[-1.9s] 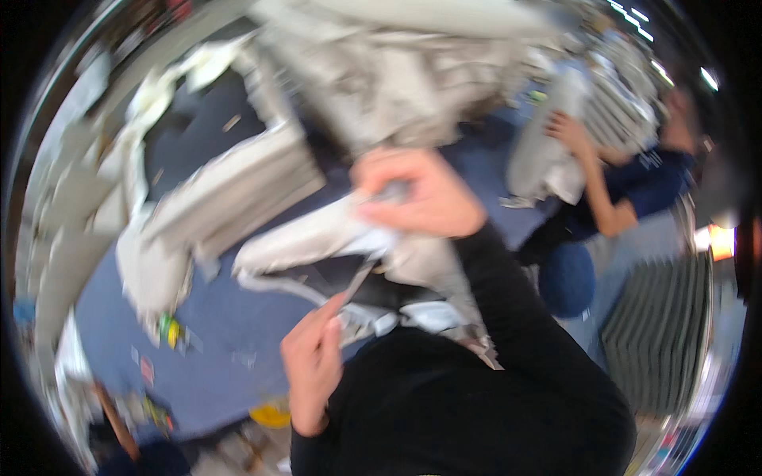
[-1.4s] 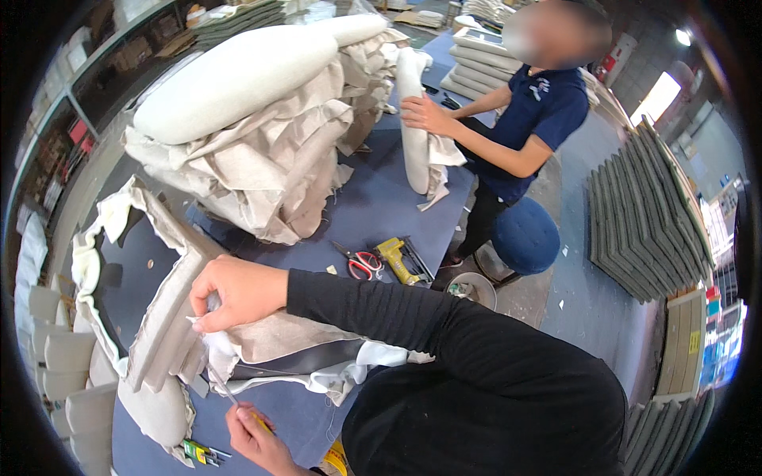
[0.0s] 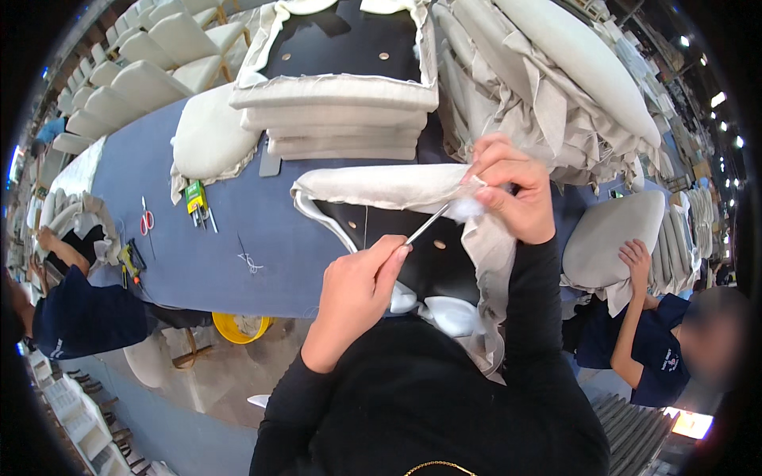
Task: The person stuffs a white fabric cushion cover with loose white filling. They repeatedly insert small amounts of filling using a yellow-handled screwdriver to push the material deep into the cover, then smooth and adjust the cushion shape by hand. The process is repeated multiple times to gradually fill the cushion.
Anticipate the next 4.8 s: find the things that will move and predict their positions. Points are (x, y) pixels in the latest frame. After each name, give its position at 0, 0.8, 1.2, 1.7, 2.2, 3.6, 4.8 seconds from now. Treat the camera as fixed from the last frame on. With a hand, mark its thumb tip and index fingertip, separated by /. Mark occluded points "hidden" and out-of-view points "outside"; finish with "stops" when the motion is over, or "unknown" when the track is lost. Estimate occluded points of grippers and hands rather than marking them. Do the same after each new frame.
beige fabric-covered seat cushion: (401, 228) (400, 229) (399, 230) (405, 222) (407, 265) (382, 298) (382, 291)
yellow-handled screwdriver: (412, 238) (401, 252) (384, 257) (404, 254) (381, 316) (327, 365) (345, 355)
small tuft of white filling: (464, 209) (462, 231) (467, 209) hidden hidden hidden hidden
left hand: (399, 257)/(400, 256) (402, 257)/(397, 260) (383, 262)/(376, 273) (399, 261)/(391, 267) (378, 320)/(368, 315) (328, 371)/(314, 362) (342, 362)/(329, 358)
right hand: (470, 196)/(475, 191) (462, 228)/(465, 212) (470, 185)/(469, 181) (472, 227)/(471, 211) (468, 337)/(442, 259) (428, 377)/(436, 292) (431, 361)/(447, 312)

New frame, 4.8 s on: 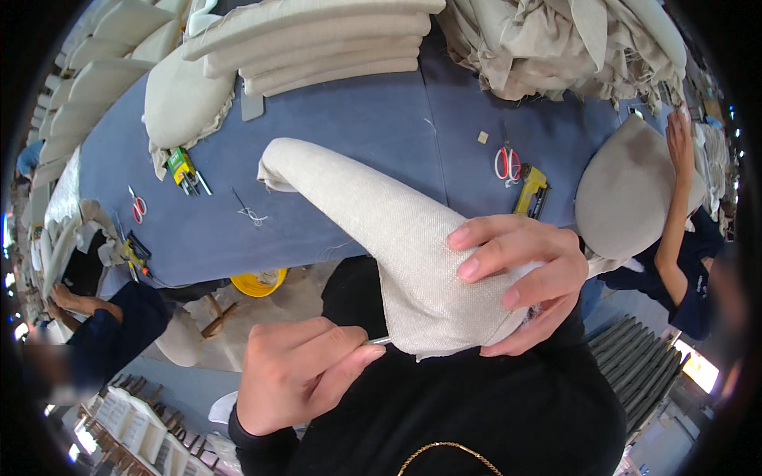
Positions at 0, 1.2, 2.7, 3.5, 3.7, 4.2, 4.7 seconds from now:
beige fabric-covered seat cushion: (405, 244) (395, 220) (472, 286) stops
yellow-handled screwdriver: (374, 342) (348, 320) (483, 118) (421, 127) (426, 119) (378, 206) (492, 150)
wad of white filling: (530, 307) (510, 236) (518, 163) (489, 144) (488, 140) (545, 102) (529, 193)
left hand: (371, 351)/(356, 348) (342, 328)/(338, 317) (506, 157)/(506, 135) (464, 156)/(452, 134) (459, 154)/(446, 154) (375, 195)/(388, 170) (465, 184)/(476, 154)
right hand: (475, 339)/(500, 297) (451, 316)/(455, 204) (495, 177)/(508, 94) (481, 145)/(470, 137) (479, 134)/(470, 131) (538, 81)/(526, 77) (486, 179)/(480, 140)

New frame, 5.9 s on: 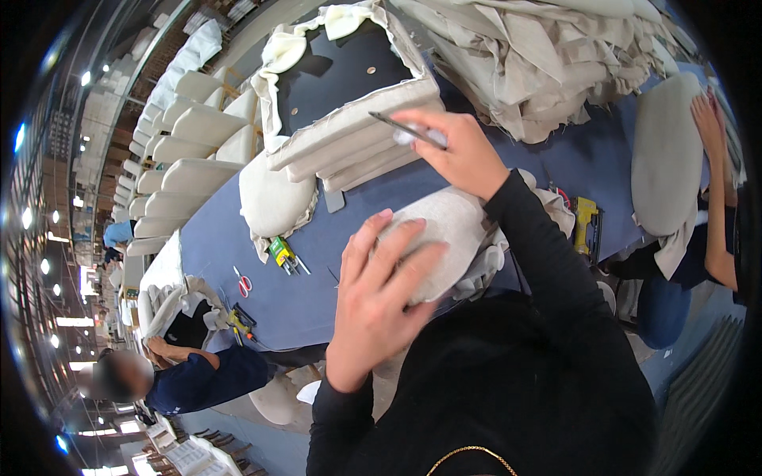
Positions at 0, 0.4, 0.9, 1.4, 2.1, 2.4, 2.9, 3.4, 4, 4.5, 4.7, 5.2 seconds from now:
beige fabric-covered seat cushion: (443, 238) (433, 227) (440, 227) (420, 222) (454, 222) (448, 225) (454, 226) (438, 226) (438, 219) (437, 254) (441, 267) (451, 278)
yellow-handled screwdriver: (423, 137) (538, 155) (434, 222) (464, 260) (495, 249) (488, 253) (483, 250) (484, 263) (479, 246) (525, 283) (535, 291) (554, 309)
wad of white filling: (423, 138) (515, 153) (458, 220) (486, 292) (538, 281) (534, 282) (526, 275) (538, 287) (526, 268) (556, 293) (565, 299) (580, 313)
small tuft of white filling: (402, 137) (473, 141) (407, 231) (391, 225) (417, 224) (414, 234) (417, 239) (411, 241) hidden hidden hidden hidden
left hand: (429, 289)/(434, 250) (386, 202)/(382, 200) (402, 189)/(402, 193) (369, 202)/(364, 188) (392, 191)/(390, 185) (394, 194)/(390, 190) (412, 214)/(407, 206) (393, 206)/(385, 205) (406, 224)/(399, 216) (424, 345)/(423, 219) (435, 351)/(437, 227) (444, 350)/(452, 246)
right hand: (418, 143)/(405, 122) (490, 144)/(484, 135) (429, 225)/(434, 189) (472, 295)/(459, 279) (513, 274)/(508, 249) (509, 276)/(505, 254) (500, 268)/(496, 245) (514, 276)/(511, 253) (496, 264)/(494, 239) (526, 292)/(530, 268) (535, 299)/(541, 275) (553, 319)/(551, 295)

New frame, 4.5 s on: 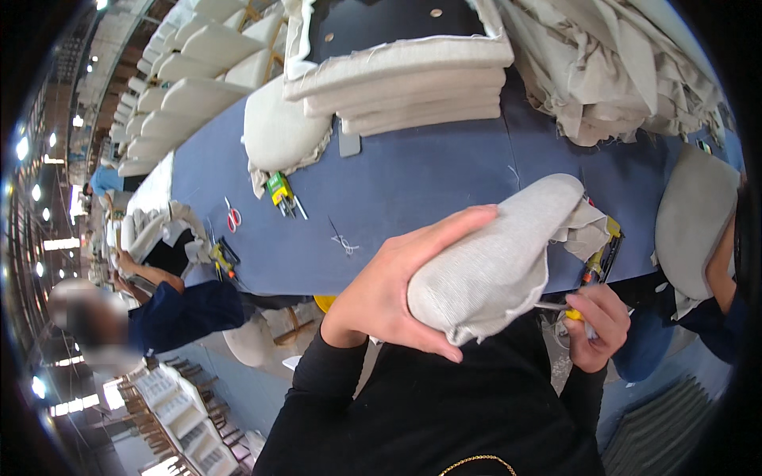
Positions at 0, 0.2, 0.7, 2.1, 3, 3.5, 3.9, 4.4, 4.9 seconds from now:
beige fabric-covered seat cushion: (494, 262) (489, 275) (493, 286) (497, 294) (538, 275) (576, 291) (573, 292) (510, 211) (510, 221)
yellow-handled screwdriver: (562, 308) (571, 322) (584, 347) (586, 361) (629, 305) (650, 262) (653, 275) (548, 293) (537, 265)
wad of white filling: (589, 330) (598, 342) (607, 362) (609, 381) (622, 326) (626, 299) (608, 314) (586, 331) (566, 298)
left hand: (456, 368)/(486, 212) (463, 374)/(503, 230) (472, 372)/(515, 259) (473, 375)/(515, 276) (478, 343)/(518, 285) (519, 351)/(572, 313) (523, 362)/(589, 307) (439, 247)/(443, 156) (436, 266)/(446, 186)
right hand: (559, 317)/(572, 295) (567, 330)/(581, 306) (579, 356)/(586, 332) (579, 370)/(592, 342) (608, 319)/(602, 310) (624, 284)/(604, 278) (625, 294)/(606, 285) (564, 315)/(571, 294) (541, 283)/(547, 265)

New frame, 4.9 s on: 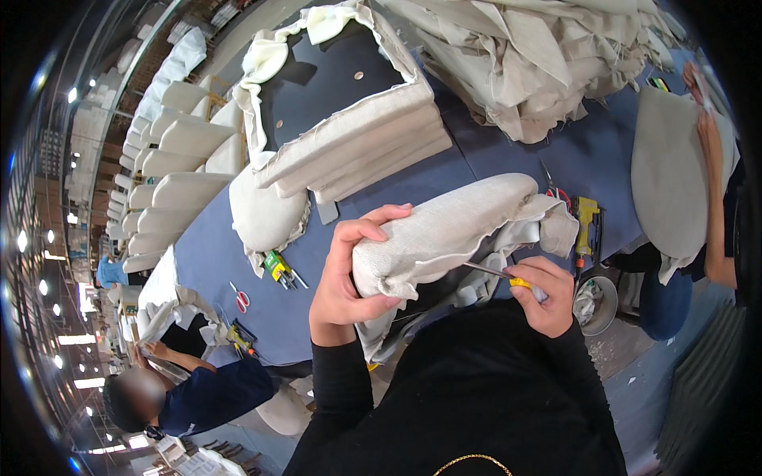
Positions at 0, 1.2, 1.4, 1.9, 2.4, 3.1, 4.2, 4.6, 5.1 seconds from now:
beige fabric-covered seat cushion: (446, 248) (479, 299) (479, 301) (481, 305) (486, 307) (501, 297) (477, 337) stops
yellow-handled screwdriver: (500, 274) (574, 327) (580, 333) (582, 336) (581, 345) (638, 268) (554, 168) (486, 173) (554, 170)
wad of white filling: (538, 294) hidden hidden hidden hidden hidden (544, 226) (487, 243) (475, 235)
left hand: (397, 302)/(380, 237) (457, 361)/(477, 283) (455, 364)/(476, 286) (457, 364)/(481, 291) (462, 378)/(489, 298) (479, 369)/(469, 308) (488, 317)/(494, 285) (478, 242)/(470, 233) (487, 247)/(478, 227)
right hand: (509, 288)/(510, 271) (578, 337)/(571, 309) (584, 340)/(579, 311) (578, 346)/(578, 317) (582, 352)/(576, 328) (631, 292)/(614, 281) (606, 196)/(515, 153) (509, 258)/(464, 186) (494, 221)/(492, 215)

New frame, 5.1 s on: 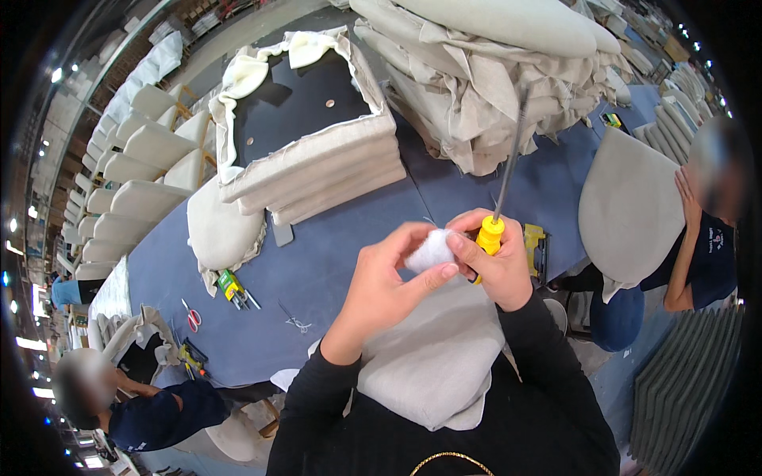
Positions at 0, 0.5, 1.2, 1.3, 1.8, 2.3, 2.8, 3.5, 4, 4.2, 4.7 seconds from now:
beige fabric-covered seat cushion: (431, 355) (431, 355) (431, 355) (424, 341) (415, 265) (434, 259) (411, 259) (419, 257) (415, 259) stops
yellow-handled screwdriver: (502, 194) (498, 195) (537, 190) (527, 182) (533, 179) (521, 244) (465, 214) (449, 264) (453, 265) (458, 275) (447, 269)
wad of white filling: (432, 250) (435, 240) (484, 215) (479, 205) (485, 196) (460, 279) (390, 255) (387, 245) (387, 248) (384, 249) (382, 256)
left hand: (443, 260)/(434, 244) (431, 249)/(432, 226) (385, 400)/(397, 378) (410, 416)/(418, 370) (402, 277)/(396, 234) (403, 211)/(390, 224) (377, 230)/(361, 231) (384, 224)/(382, 218) (375, 216)/(368, 216) (367, 214)/(360, 217) (368, 230)/(360, 229)
right hand: (449, 238)/(447, 233) (447, 243)/(448, 221) (489, 204)/(486, 205) (486, 194)/(489, 206) (485, 196)/(486, 181) (470, 270)/(459, 255) (452, 270)/(447, 237) (464, 281)/(461, 255) (471, 281)/(470, 258) (475, 289)/(475, 266) (461, 284)/(461, 260)

